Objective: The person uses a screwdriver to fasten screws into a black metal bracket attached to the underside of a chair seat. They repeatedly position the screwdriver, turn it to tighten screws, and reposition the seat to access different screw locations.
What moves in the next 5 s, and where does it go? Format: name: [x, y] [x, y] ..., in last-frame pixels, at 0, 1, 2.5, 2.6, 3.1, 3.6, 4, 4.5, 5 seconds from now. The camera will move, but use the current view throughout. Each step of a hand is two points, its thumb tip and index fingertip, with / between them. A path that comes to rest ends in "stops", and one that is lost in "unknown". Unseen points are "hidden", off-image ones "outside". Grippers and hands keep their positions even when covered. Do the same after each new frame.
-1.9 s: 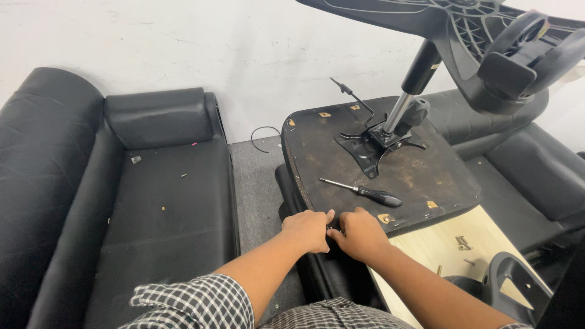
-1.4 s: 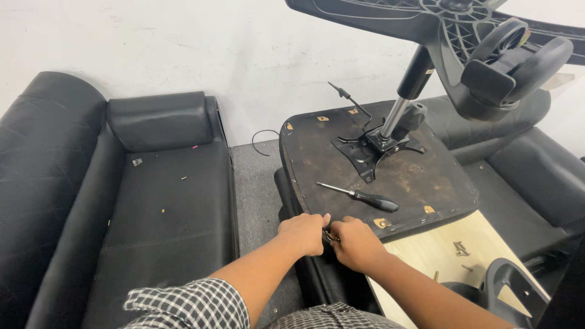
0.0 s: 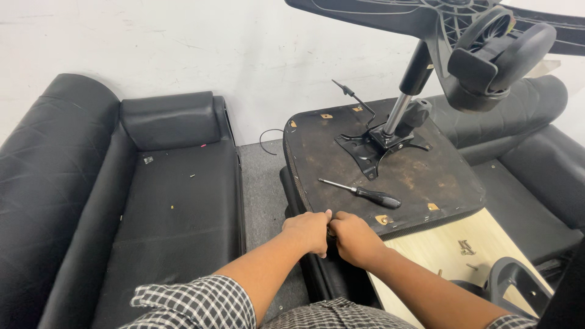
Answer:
black-handled screwdriver: [363, 192] [363, 192] [363, 192] [363, 192] [363, 192] [363, 194] [365, 198] [372, 194] [391, 184]
left hand: [321, 256]/[324, 222] [327, 256]/[324, 222] [326, 192]/[334, 216] [326, 192]/[336, 214] [320, 194]/[328, 212] [319, 204]/[317, 216] [332, 223]/[316, 240] [331, 225]/[321, 241] [323, 232]/[295, 221]
right hand: [340, 239]/[333, 235] [335, 237]/[331, 230] [335, 214]/[330, 208] [332, 216]/[328, 207] [365, 208]/[366, 204] [387, 215]/[392, 195] [385, 218]/[392, 206] [390, 208]/[398, 197] [399, 181]/[407, 169]

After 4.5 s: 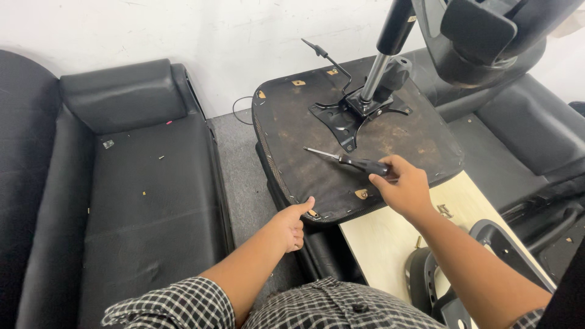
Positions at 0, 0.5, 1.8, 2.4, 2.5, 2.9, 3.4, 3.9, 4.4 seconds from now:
black-handled screwdriver: [353, 163] [372, 152] [374, 158] [374, 165] [374, 161] [373, 159] [374, 159] [373, 160] [371, 156]
left hand: [312, 197]/[303, 215] [305, 207]/[275, 198] [319, 227]/[319, 189] [320, 229]/[320, 188] [319, 229]/[320, 188] [320, 229]/[320, 189] [316, 229]/[318, 188] [320, 238]/[320, 189] [323, 236]/[320, 189]
right hand: [372, 176]/[380, 164] [381, 148]/[389, 135] [376, 148]/[384, 137] [369, 149]/[386, 151] [371, 146]/[387, 144] [373, 149]/[383, 141] [385, 160]/[379, 143] [387, 159]/[369, 155] [367, 133]/[370, 134]

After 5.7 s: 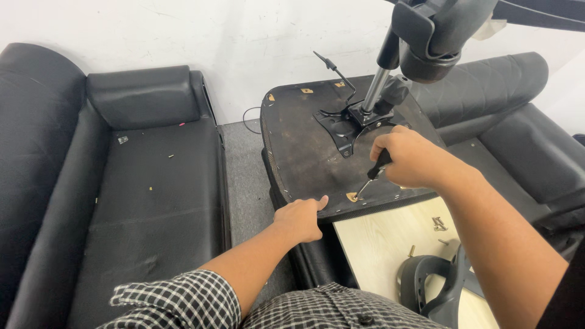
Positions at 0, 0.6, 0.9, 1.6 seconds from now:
left hand: [309, 234]/[325, 197] [308, 237]/[325, 197] [308, 235]/[325, 199] [327, 227]/[325, 202]
right hand: [385, 166]/[374, 157] [370, 153]/[369, 131] [374, 148]/[379, 135] [388, 163]/[387, 143]

